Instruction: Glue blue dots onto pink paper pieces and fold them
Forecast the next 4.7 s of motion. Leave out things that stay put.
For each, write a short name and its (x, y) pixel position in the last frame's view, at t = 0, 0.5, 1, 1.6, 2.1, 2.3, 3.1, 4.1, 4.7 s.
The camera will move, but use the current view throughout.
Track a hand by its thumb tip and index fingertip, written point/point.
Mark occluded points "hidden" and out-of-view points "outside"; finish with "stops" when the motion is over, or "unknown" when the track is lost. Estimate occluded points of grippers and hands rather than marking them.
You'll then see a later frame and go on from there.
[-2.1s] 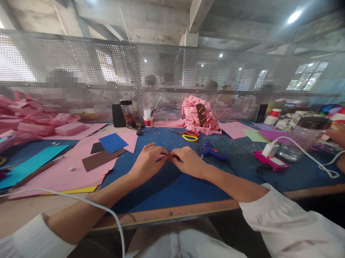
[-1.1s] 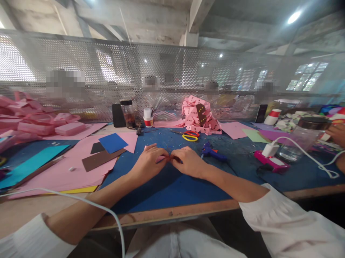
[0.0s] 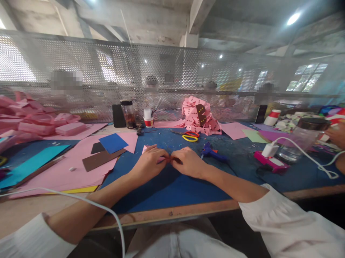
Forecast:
folded pink paper with blue dots: (161, 158) (161, 159) (161, 159) (160, 159) (160, 159) (160, 159) (161, 160) (161, 160) (146, 149)

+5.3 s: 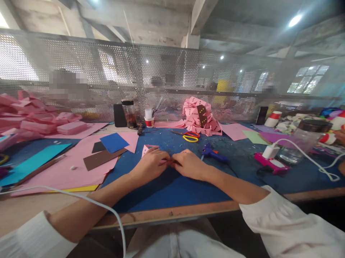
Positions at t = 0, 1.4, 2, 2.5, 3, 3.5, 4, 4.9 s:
folded pink paper with blue dots: (147, 149) (146, 149) (146, 149) (144, 148) (158, 153) (156, 160) (156, 160) (159, 156)
left hand: (167, 162)/(170, 163) (168, 161)/(170, 162) (170, 158)/(170, 161) (169, 154)/(166, 161) (156, 140)/(162, 144) (151, 138)/(155, 142) (150, 137)/(154, 142) (152, 141)/(152, 140)
right hand: (172, 163)/(174, 164) (172, 164)/(173, 165) (172, 162)/(174, 164) (172, 160)/(172, 165) (174, 155)/(174, 164) (174, 154)/(171, 156) (170, 161)/(170, 163) (173, 155)/(173, 156)

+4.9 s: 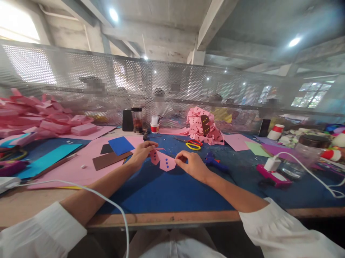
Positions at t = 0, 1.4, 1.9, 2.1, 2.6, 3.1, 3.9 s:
folded pink paper with blue dots: (163, 161) (195, 124) (204, 131) (207, 133) (211, 138) (212, 137) (212, 135)
left hand: (157, 146)/(157, 145) (156, 146)/(156, 152) (155, 147)/(156, 153) (155, 147)/(155, 154) (156, 148)/(155, 155) (156, 147)/(155, 155) (157, 147)/(157, 153)
right hand: (176, 160)/(176, 162) (209, 127)/(207, 128) (215, 129)/(213, 130) (217, 132)/(215, 133) (221, 138)/(221, 137) (225, 137)/(224, 139) (225, 133)/(224, 136)

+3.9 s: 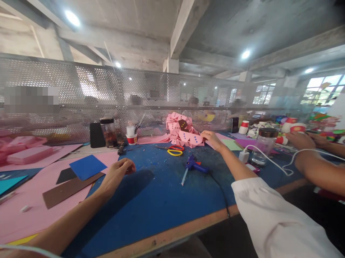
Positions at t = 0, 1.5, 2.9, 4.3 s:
folded pink paper with blue dots: (190, 139) (188, 113) (177, 118) (177, 118)
left hand: (134, 161)/(135, 168) (134, 162)/(133, 172) (136, 163)/(134, 174) (110, 166)/(106, 162)
right hand: (202, 135)/(202, 139) (196, 115)/(196, 115) (169, 171)/(165, 171) (171, 172)/(169, 172)

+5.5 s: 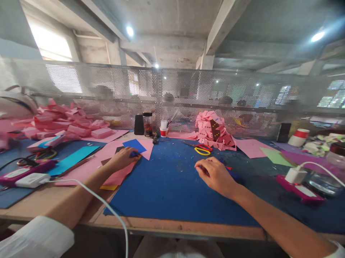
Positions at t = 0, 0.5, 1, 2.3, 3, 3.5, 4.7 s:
pink triangular paper sheet: (146, 146) (146, 146) (146, 146) (131, 138) (177, 172) (176, 177) (177, 181)
dark blue paper rectangle: (135, 146) (135, 146) (135, 146) (122, 149) (126, 153) stops
right hand: (199, 169)/(196, 169) (199, 169)/(196, 169) (199, 171)/(195, 171) (199, 171)/(196, 172) (193, 177)/(191, 178) (196, 173)/(193, 174) (214, 193)/(208, 178)

